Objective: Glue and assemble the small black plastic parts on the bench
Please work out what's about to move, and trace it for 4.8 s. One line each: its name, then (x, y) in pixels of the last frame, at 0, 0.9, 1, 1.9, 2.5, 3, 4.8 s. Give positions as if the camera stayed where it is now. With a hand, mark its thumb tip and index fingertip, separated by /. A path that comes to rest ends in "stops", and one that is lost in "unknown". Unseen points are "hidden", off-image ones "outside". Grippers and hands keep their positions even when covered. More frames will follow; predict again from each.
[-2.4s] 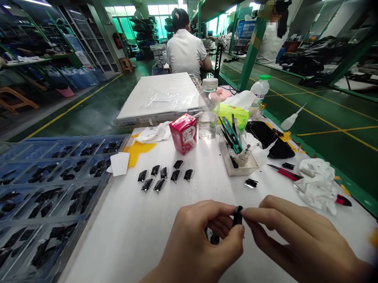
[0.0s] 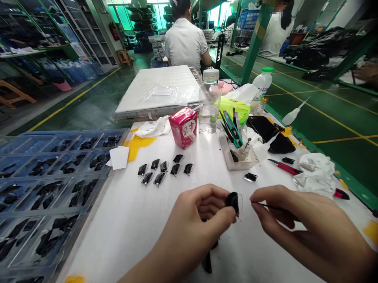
curved black plastic part: (233, 203) (228, 201) (228, 201) (199, 168) stops
thin black rod with yellow tape: (265, 205) hidden hidden (270, 235) stops
white glue squeeze bottle: (261, 151) (261, 151) (261, 151) (261, 151) (281, 145) (311, 151) hidden
left hand: (239, 212)/(240, 207) (226, 199)/(226, 203) (227, 201)/(228, 203) (195, 174)/(197, 168) (189, 214)/(200, 219) (196, 203)/(206, 207) unknown
right hand: (257, 207)/(252, 210) (249, 237)/(238, 246) (249, 238)/(239, 246) (244, 205)/(250, 211) (266, 148)/(271, 141) (281, 150)/(288, 146) unknown

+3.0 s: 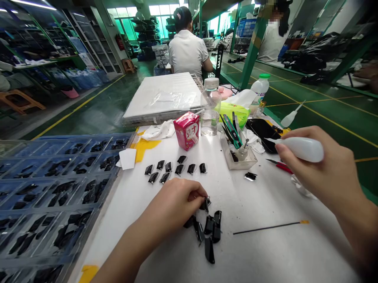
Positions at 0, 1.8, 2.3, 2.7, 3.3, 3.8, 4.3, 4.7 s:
curved black plastic part: (204, 204) hidden hidden hidden (244, 202) (238, 200) (232, 199) (238, 200)
white glue squeeze bottle: (302, 149) hidden hidden hidden (349, 195) (339, 201) (330, 206) (324, 209)

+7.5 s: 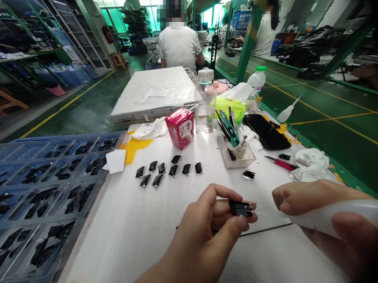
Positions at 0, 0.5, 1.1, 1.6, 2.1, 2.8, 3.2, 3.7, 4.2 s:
curved black plastic part: (240, 208) (240, 208) (227, 195) (215, 183) (224, 189) (219, 185) (219, 185) (218, 185) (222, 189)
white glue squeeze bottle: hidden (336, 217) (340, 142) (267, 144) (264, 146) (260, 149) stops
slim metal pick tool: (244, 141) (244, 141) (244, 141) (244, 141) (244, 144) (264, 152) (265, 155) (266, 158) (260, 141)
left hand: (248, 214)/(241, 205) (248, 216)/(242, 206) (232, 198)/(228, 192) (223, 186)/(218, 179) (231, 192)/(227, 185) (225, 186)/(220, 181) (225, 187)/(220, 182) (224, 187)/(220, 181) (228, 191)/(225, 184)

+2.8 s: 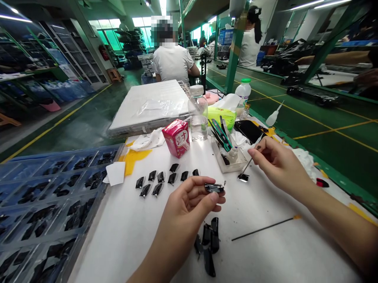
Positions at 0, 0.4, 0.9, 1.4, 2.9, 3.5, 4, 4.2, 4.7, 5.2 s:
curved black plastic part: (214, 189) (214, 189) (214, 189) (217, 192) (223, 191) (235, 202) (236, 205) (237, 206) (238, 208) (241, 206)
slim metal pick tool: (252, 156) (254, 158) (255, 161) (247, 146) (232, 146) stops
black and clear plastic insert: (243, 178) (243, 178) (243, 178) (243, 178) (238, 205) (239, 208) (238, 207) (238, 207) (238, 209) (241, 208)
left hand: (219, 189)/(216, 185) (219, 190)/(215, 185) (219, 190)/(215, 185) (222, 193)/(219, 187) (221, 201)/(225, 185) (221, 215)/(239, 198) (228, 211)/(240, 195) (228, 213)/(243, 199) (227, 218)/(237, 206) (230, 221)/(238, 212)
right hand: (248, 151)/(257, 159) (252, 150)/(265, 157) (258, 146)/(270, 155) (254, 145)/(258, 144) (258, 204)/(241, 207) (256, 203)/(241, 208) (251, 200)/(241, 207) (252, 201)/(241, 207) (253, 203)/(238, 206) (260, 206)/(242, 209)

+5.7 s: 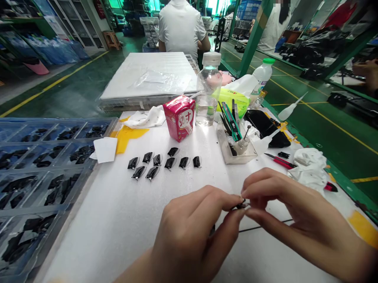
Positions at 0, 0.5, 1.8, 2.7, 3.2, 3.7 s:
curved black plastic part: (239, 206) (251, 218) (238, 225) (169, 152) (174, 176) (173, 176)
black and clear plastic insert: (242, 206) hidden (238, 227) (170, 152) (175, 177) (173, 177)
left hand: (239, 216)/(246, 212) (243, 226)/(254, 222) (248, 220)/(247, 231) (180, 157)/(175, 156) (168, 173)/(170, 170) (191, 211)/(197, 208)
right hand: (250, 213)/(242, 205) (250, 218)/(240, 222) (254, 228)/(237, 237) (242, 204)/(233, 180) (241, 205)/(230, 181) (238, 202)/(226, 179)

